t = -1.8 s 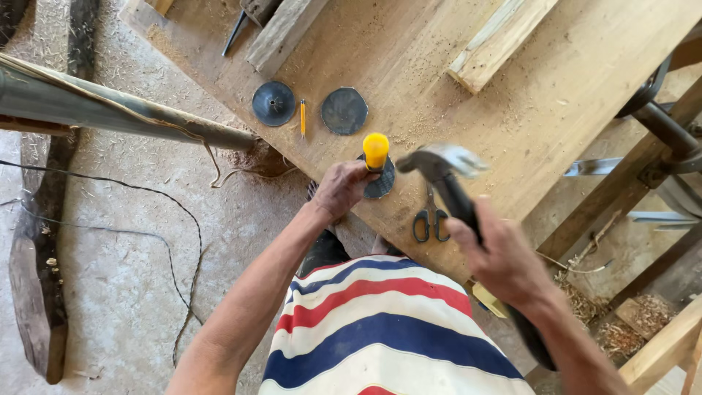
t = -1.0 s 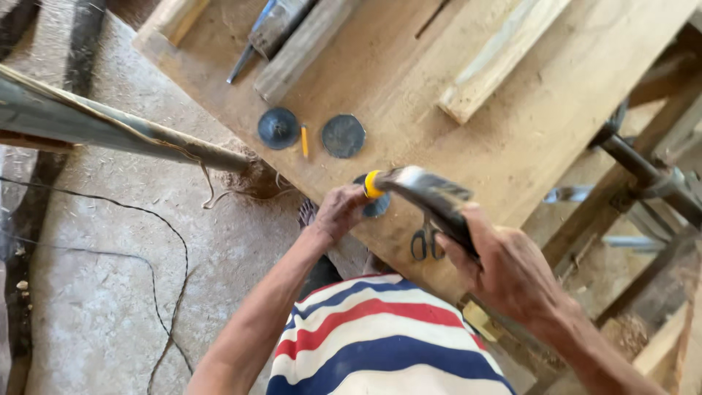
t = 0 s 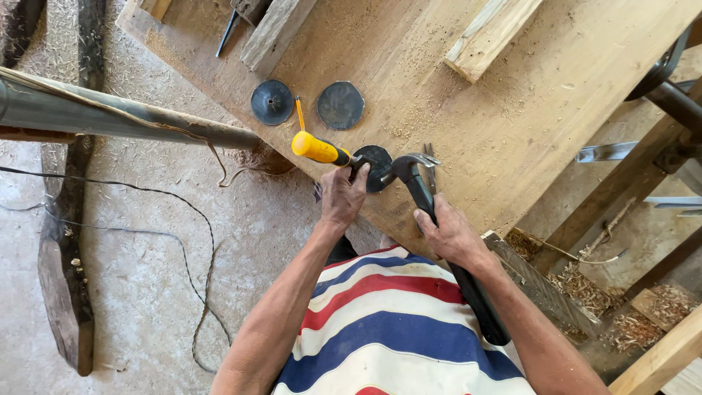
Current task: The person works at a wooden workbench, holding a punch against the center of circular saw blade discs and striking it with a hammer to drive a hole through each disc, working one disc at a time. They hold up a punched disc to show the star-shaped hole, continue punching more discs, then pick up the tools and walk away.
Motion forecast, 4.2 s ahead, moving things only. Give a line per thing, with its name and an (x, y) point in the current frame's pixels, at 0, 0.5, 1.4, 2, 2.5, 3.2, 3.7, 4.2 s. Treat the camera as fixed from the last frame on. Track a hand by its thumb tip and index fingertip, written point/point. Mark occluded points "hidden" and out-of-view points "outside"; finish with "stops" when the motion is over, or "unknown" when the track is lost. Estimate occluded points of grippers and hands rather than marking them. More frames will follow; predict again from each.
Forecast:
claw hammer with black handle: (441, 230) (441, 228) (440, 197) (457, 219) (438, 220) (439, 225) (437, 226) (478, 201)
yellow-handled chisel: (336, 156) (336, 155) (349, 166) (307, 164) (315, 131) (361, 120) (362, 127) (366, 142)
left hand: (366, 166)/(362, 168) (366, 166)/(362, 169) (375, 169)/(367, 176) (355, 153)/(351, 158) (353, 146)/(351, 142) (367, 152)/(368, 146) (366, 155)/(368, 147) (367, 159)/(369, 155)
right hand: (418, 210)/(433, 219) (419, 208)/(432, 217) (408, 201)/(437, 184) (438, 205)/(450, 195) (418, 203)/(434, 203) (417, 208)/(433, 209) (416, 210)/(433, 210) (460, 203)/(474, 200)

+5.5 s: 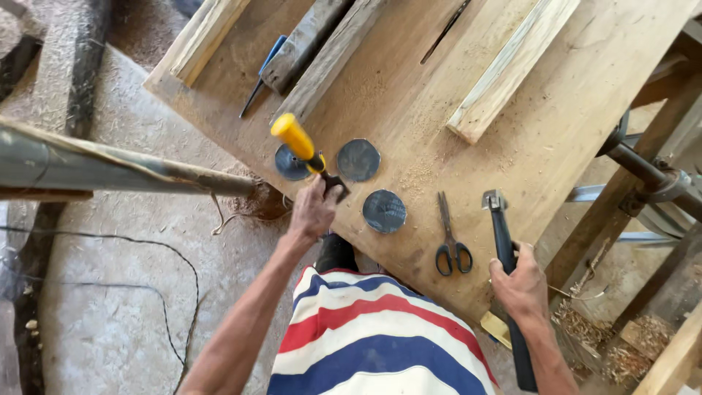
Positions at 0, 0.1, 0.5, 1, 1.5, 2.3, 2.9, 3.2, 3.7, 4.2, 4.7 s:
claw hammer with black handle: (510, 274) (511, 271) (509, 256) (508, 252) (521, 259) (535, 259) (532, 266) (499, 268) (503, 280) (471, 268) (443, 276)
yellow-handled chisel: (310, 159) (326, 132) (373, 87) (353, 95) stops
blue-handled narrow chisel: (263, 77) (263, 77) (263, 77) (260, 83) (259, 130) (356, 184) (372, 193) (376, 200) (376, 201) (370, 206) (359, 207)
left hand: (338, 187)/(335, 182) (327, 172)/(321, 164) (352, 114)/(352, 115) (250, 105)/(243, 101) (279, 169)/(277, 162) (369, 206)/(369, 204) (376, 211)/(376, 207) (375, 214)/(376, 209) (374, 215)/(378, 206) (371, 216)/(377, 208) (372, 218)/(371, 213)
right hand: (495, 261)/(512, 247) (495, 255)/(514, 239) (495, 246)/(510, 246) (494, 241)/(509, 250) (505, 240)/(517, 244) (519, 245)/(528, 246) (512, 247)/(519, 257) (475, 263)/(482, 243) (472, 279)/(483, 244) (450, 266)/(458, 264) (428, 266)/(438, 270)

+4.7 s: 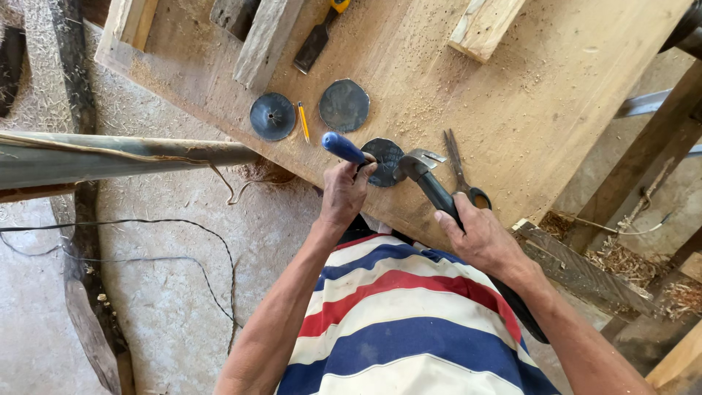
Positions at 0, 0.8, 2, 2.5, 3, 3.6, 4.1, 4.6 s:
claw hammer with black handle: (461, 225) (499, 225) (454, 219) (459, 221) (476, 220) (449, 221) stops
blue-handled narrow chisel: (354, 155) (370, 158) (351, 151) (361, 152) (366, 162) (356, 156) (345, 148) (354, 149)
left hand: (374, 166)/(372, 161) (378, 170)/(376, 162) (368, 165)/(369, 160) (371, 167)/(369, 161) (371, 172)/(373, 160) (357, 164)/(362, 158) (361, 164)/(360, 160) (365, 166)/(364, 161)
right hand: (442, 216)/(456, 218) (466, 220)/(474, 192) (432, 209)/(450, 212) (434, 208)/(453, 212) (452, 229)/(469, 203) (422, 209)/(440, 206) (424, 209)/(441, 211) (424, 207)/(441, 212)

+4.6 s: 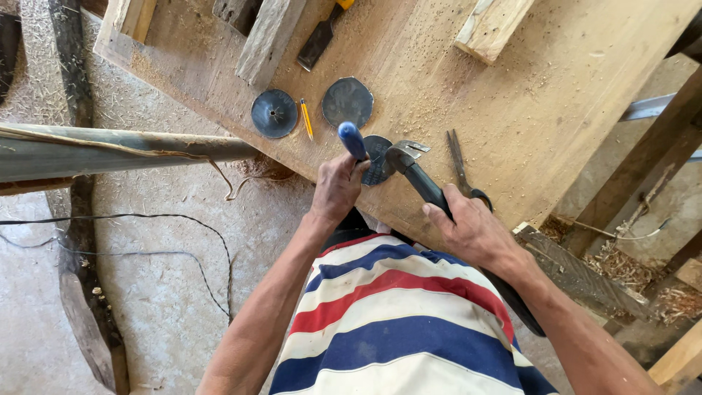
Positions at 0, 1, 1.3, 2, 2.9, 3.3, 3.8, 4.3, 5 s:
claw hammer with black handle: (455, 219) (447, 221) (452, 220) (455, 222) (470, 210) (449, 223) (452, 223) stops
blue-handled narrow chisel: (356, 147) (330, 146) (343, 151) (351, 150) (337, 155) (331, 158) (332, 139) (335, 154) (345, 145)
right hand: (427, 206)/(443, 211) (425, 212)/(446, 210) (428, 211)/(446, 210) (431, 210)/(449, 213) (443, 217)/(470, 200) (425, 211)/(446, 210) (431, 214)/(449, 217) (430, 213)/(449, 216) (433, 214)/(451, 221)

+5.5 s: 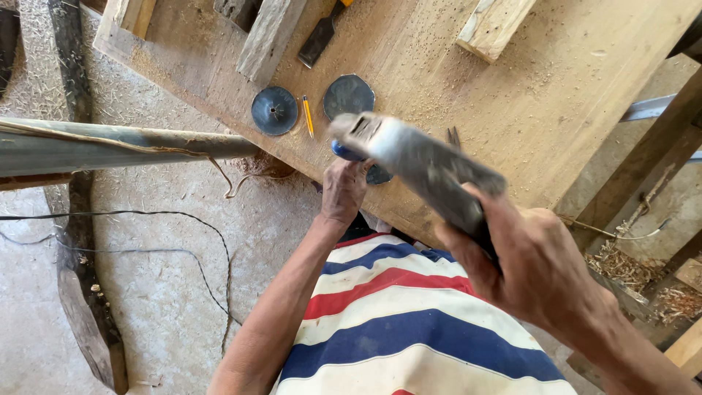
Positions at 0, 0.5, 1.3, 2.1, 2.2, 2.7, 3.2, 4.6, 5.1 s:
claw hammer with black handle: (477, 225) (455, 211) (452, 214) (452, 214) (453, 213) (450, 211) (447, 217) (492, 216) (467, 203)
blue-handled narrow chisel: (349, 153) (357, 154) (337, 164) (344, 166) (346, 165) (342, 184) (329, 151) (359, 154) (364, 161)
right hand: (438, 222)/(456, 207) (430, 204)/(453, 204) (430, 204)/(449, 210) (430, 204)/(449, 210) (430, 202)/(449, 209) (435, 227)/(458, 214) (430, 209)/(449, 207) (457, 219)/(471, 194) (442, 200)/(465, 198)

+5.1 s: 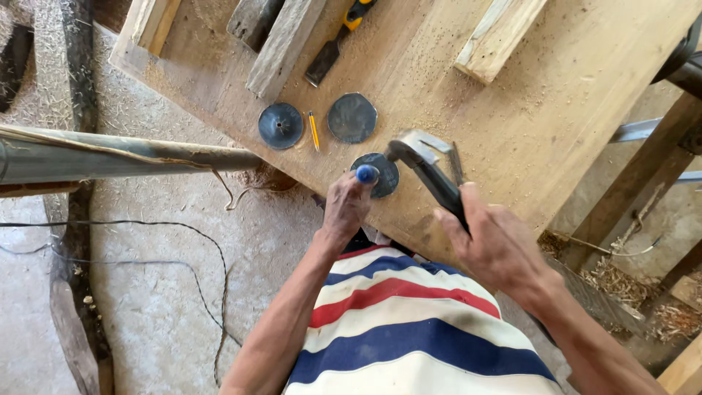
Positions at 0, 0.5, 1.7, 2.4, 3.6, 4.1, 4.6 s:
claw hammer with black handle: (466, 217) (452, 230) (487, 219) (516, 174) (511, 162) stops
blue-handled narrow chisel: (366, 176) (343, 161) (365, 164) (302, 155) (209, 56) stops
dark flat disc with printed lettering: (375, 176) (375, 176) (375, 176) (375, 176) (385, 171) (379, 154) (387, 138)
left hand: (371, 182)/(374, 176) (368, 175)/(367, 172) (373, 176)/(371, 175) (337, 168)/(341, 171) (264, 133)/(259, 127) (362, 156)/(373, 159) (368, 145)/(372, 149)
right hand: (442, 214)/(464, 214) (431, 220)/(451, 219) (448, 210)/(465, 211) (494, 172)/(500, 139) (394, 187)/(390, 174) (402, 170)/(394, 157) (438, 164)/(418, 156)

